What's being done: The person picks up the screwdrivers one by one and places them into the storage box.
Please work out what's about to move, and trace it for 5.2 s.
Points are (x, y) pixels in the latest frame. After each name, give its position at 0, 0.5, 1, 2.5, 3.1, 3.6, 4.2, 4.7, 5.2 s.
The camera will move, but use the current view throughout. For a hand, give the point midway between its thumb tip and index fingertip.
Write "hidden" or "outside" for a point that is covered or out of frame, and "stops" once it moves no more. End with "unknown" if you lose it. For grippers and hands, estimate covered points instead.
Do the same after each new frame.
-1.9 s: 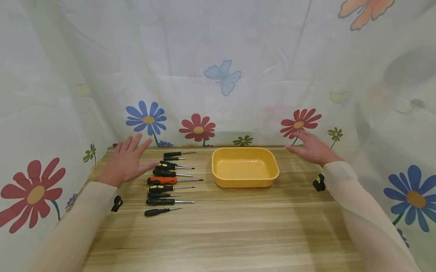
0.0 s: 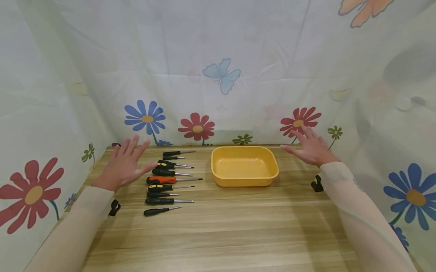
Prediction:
left hand: (150, 153) (153, 164) (157, 175) (157, 192) (156, 195) (154, 201) (149, 205) (149, 209) (151, 210)
right hand: (281, 139) (277, 141) (270, 149) (267, 160) stops

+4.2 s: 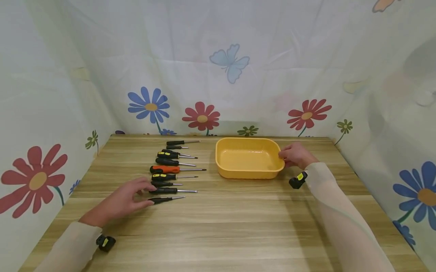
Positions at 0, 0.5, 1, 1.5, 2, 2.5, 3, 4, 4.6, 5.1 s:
slim black screwdriver: (166, 199) (166, 199) (166, 199) (164, 200) (164, 199) (164, 189) (180, 179) (211, 153) (227, 149) (236, 145)
left hand: (153, 195) (152, 199) (154, 200) (155, 201) (156, 198) (160, 189) (170, 178) (203, 153) (218, 147) (228, 143)

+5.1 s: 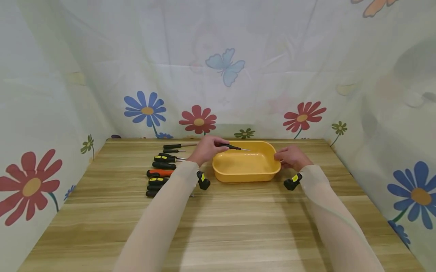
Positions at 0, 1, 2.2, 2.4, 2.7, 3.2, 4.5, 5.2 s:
slim black screwdriver: (233, 147) (237, 150) (238, 158) stops
left hand: (225, 146) (229, 148) (223, 154) (223, 153) (227, 155) (221, 152) (191, 171) (161, 191)

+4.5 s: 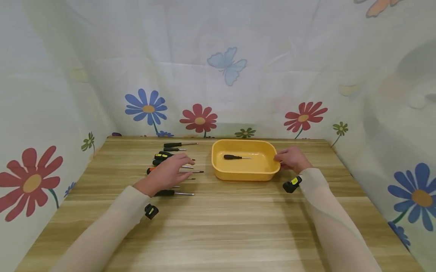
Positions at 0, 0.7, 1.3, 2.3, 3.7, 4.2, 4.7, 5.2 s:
large black screwdriver: (170, 193) (170, 193) (170, 193) (169, 193) (170, 195) (174, 195) (182, 187) (190, 180)
left hand: (191, 169) (161, 189) (155, 191) (155, 193) (158, 194) (160, 191) (165, 185) (170, 180)

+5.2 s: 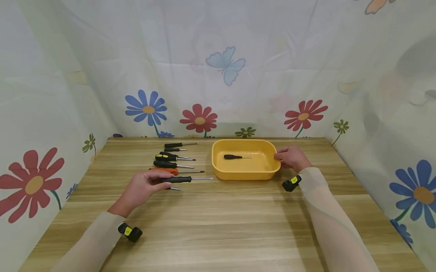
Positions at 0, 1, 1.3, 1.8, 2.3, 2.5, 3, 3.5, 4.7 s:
large black screwdriver: (185, 179) (190, 173) (198, 166) (212, 155) (225, 152) (228, 152) (237, 154) (239, 156) (240, 161)
left hand: (170, 180) (178, 174) (185, 165) (199, 155) (212, 151) (217, 150) (227, 152) (229, 153) (226, 161)

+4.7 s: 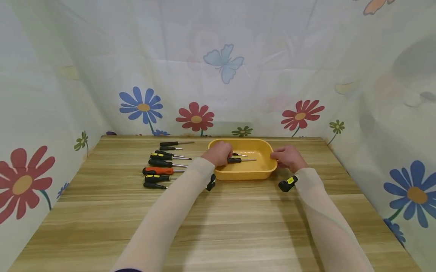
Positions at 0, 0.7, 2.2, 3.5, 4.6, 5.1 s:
left hand: (222, 160) (223, 158) (188, 167) (155, 184) (150, 185) (148, 186)

